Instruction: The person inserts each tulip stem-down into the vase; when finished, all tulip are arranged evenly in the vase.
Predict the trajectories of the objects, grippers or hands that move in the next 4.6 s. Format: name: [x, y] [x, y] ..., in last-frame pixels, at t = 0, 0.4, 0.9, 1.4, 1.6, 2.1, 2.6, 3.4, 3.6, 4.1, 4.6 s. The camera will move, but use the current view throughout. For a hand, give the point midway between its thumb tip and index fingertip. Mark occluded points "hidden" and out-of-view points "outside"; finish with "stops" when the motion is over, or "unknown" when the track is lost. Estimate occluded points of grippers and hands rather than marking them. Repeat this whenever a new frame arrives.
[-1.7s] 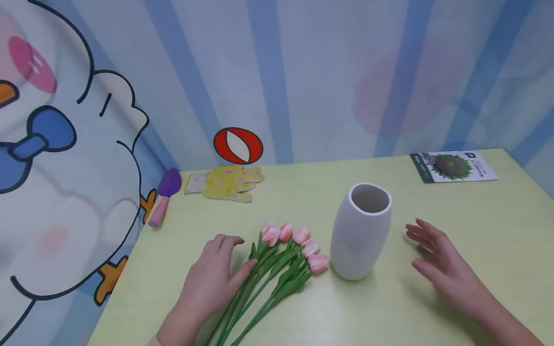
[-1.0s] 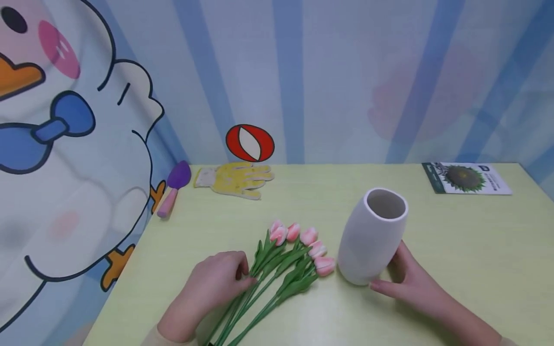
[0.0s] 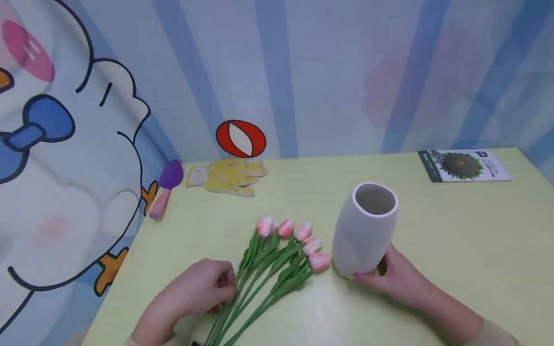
pink tulip with green stem: [245, 269] [242, 242] [256, 174] [247, 159] [265, 148] [294, 107] [256, 82] [367, 111] [375, 127] [369, 139] [364, 164]
left hand: [238, 281] [244, 254] [263, 203] [267, 198] [282, 185] [314, 151] [305, 119] [366, 153] [369, 165] [369, 171] [371, 173]

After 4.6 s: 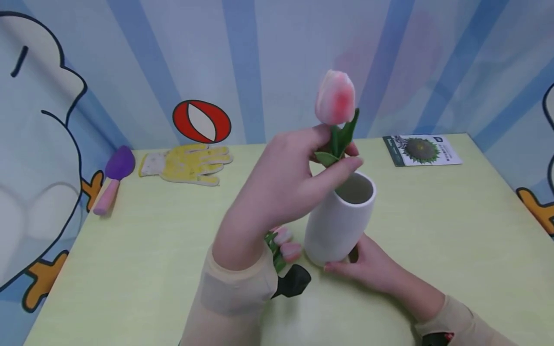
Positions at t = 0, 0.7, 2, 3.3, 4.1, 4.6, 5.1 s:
pink tulip with green stem: [338, 152] [343, 182] [365, 174] [368, 182] stops
pale pink tulip with green stem: [259, 298] [259, 298] [259, 298] [259, 298] [259, 298] [283, 291] [281, 292]
left hand: [348, 163] [353, 166] [387, 177] [258, 230] [265, 275] [260, 277] [261, 269]

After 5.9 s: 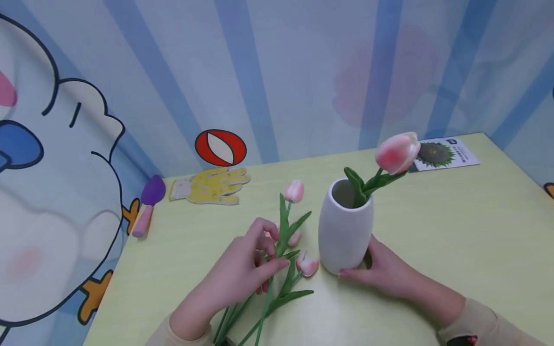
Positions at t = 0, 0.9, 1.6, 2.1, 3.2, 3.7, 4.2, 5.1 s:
pale pink tulip with green stem: [278, 255] [260, 212] [217, 182] [173, 160] [193, 125] [262, 123] [319, 151] [328, 171]
left hand: [284, 246] [265, 225] [261, 208] [243, 179] [254, 140] [300, 152] [337, 184] [335, 182]

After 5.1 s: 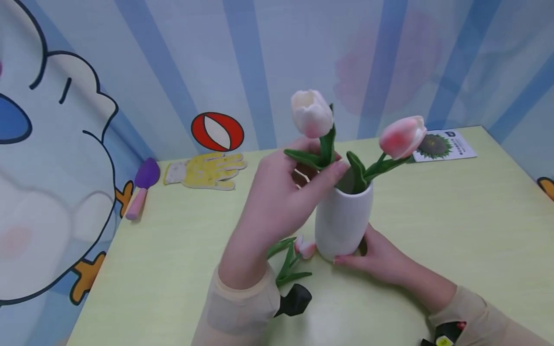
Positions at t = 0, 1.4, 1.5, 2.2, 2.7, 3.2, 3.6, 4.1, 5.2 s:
pale pink tulip with green stem: [327, 159] [348, 176] [352, 176] [358, 175] stops
pink tulip with green stem: [281, 279] [281, 279] [281, 279] [281, 279] [281, 279] [281, 279] [281, 279] [278, 293] [269, 266]
left hand: [336, 167] [350, 176] [353, 177] [359, 175] [298, 169] [275, 236] [268, 285] [263, 292] [264, 263]

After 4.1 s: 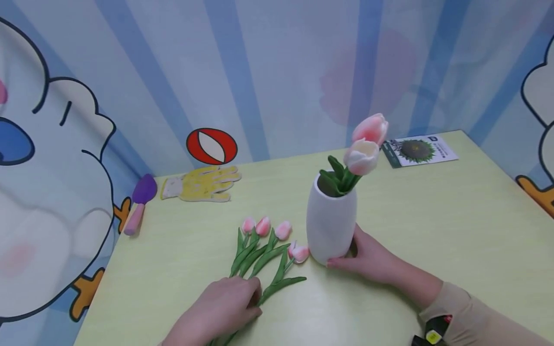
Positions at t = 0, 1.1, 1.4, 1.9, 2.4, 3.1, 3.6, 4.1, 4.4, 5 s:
pink tulip with green stem: [269, 290] [258, 261] [254, 250] [248, 197] [234, 157] [190, 96] [239, 105] [265, 125] [282, 142] [309, 166]
left hand: [260, 298] [260, 269] [259, 259] [257, 218] [258, 184] [241, 122] [274, 134] [291, 152] [302, 169] [321, 184]

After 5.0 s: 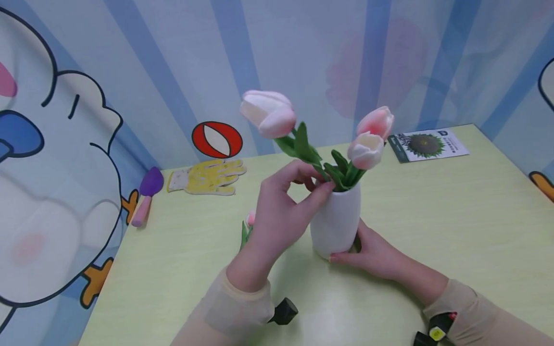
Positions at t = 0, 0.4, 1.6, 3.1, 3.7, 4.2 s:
pink tulip with green stem: [313, 161] [322, 172] [334, 174] stops
pink tulip with green stem: hidden hidden hidden [239, 260] [233, 249] [227, 227]
left hand: [324, 180] [325, 179] [323, 180] [239, 259] [233, 258] [232, 233]

